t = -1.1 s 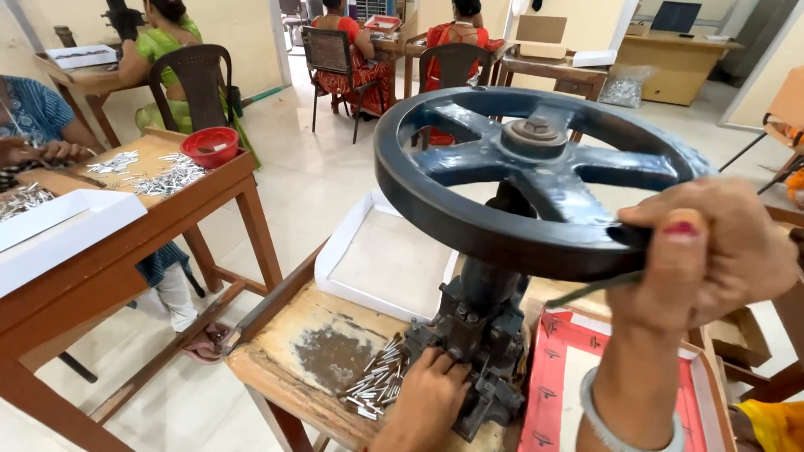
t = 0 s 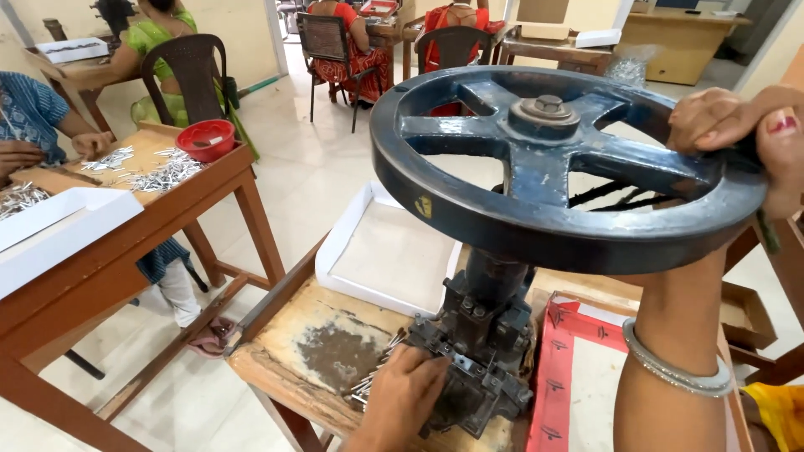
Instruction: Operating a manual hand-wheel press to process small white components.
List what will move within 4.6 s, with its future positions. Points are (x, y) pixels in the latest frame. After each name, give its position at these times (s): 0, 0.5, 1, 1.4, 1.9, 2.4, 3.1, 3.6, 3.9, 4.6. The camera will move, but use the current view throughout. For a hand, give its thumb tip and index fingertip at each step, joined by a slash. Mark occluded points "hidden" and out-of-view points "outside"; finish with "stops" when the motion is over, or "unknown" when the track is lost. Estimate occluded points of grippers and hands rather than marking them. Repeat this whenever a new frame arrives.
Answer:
left hand: (439, 373)/(440, 362) (452, 363)/(455, 367) (464, 371)/(463, 366) (482, 411)/(486, 405) (387, 334)/(389, 335) (454, 366)/(450, 360) (458, 363)/(457, 365) (505, 422)/(510, 419) (397, 337)/(396, 335) (454, 365)/(449, 359)
right hand: (725, 151)/(704, 144) (771, 129)/(707, 149) (657, 198)/(632, 213) (733, 149)/(703, 170) (731, 176)/(720, 179) (763, 114)/(705, 149) (619, 198)/(601, 214) (759, 152)/(710, 170) (775, 152)/(716, 175) (767, 129)/(703, 159)

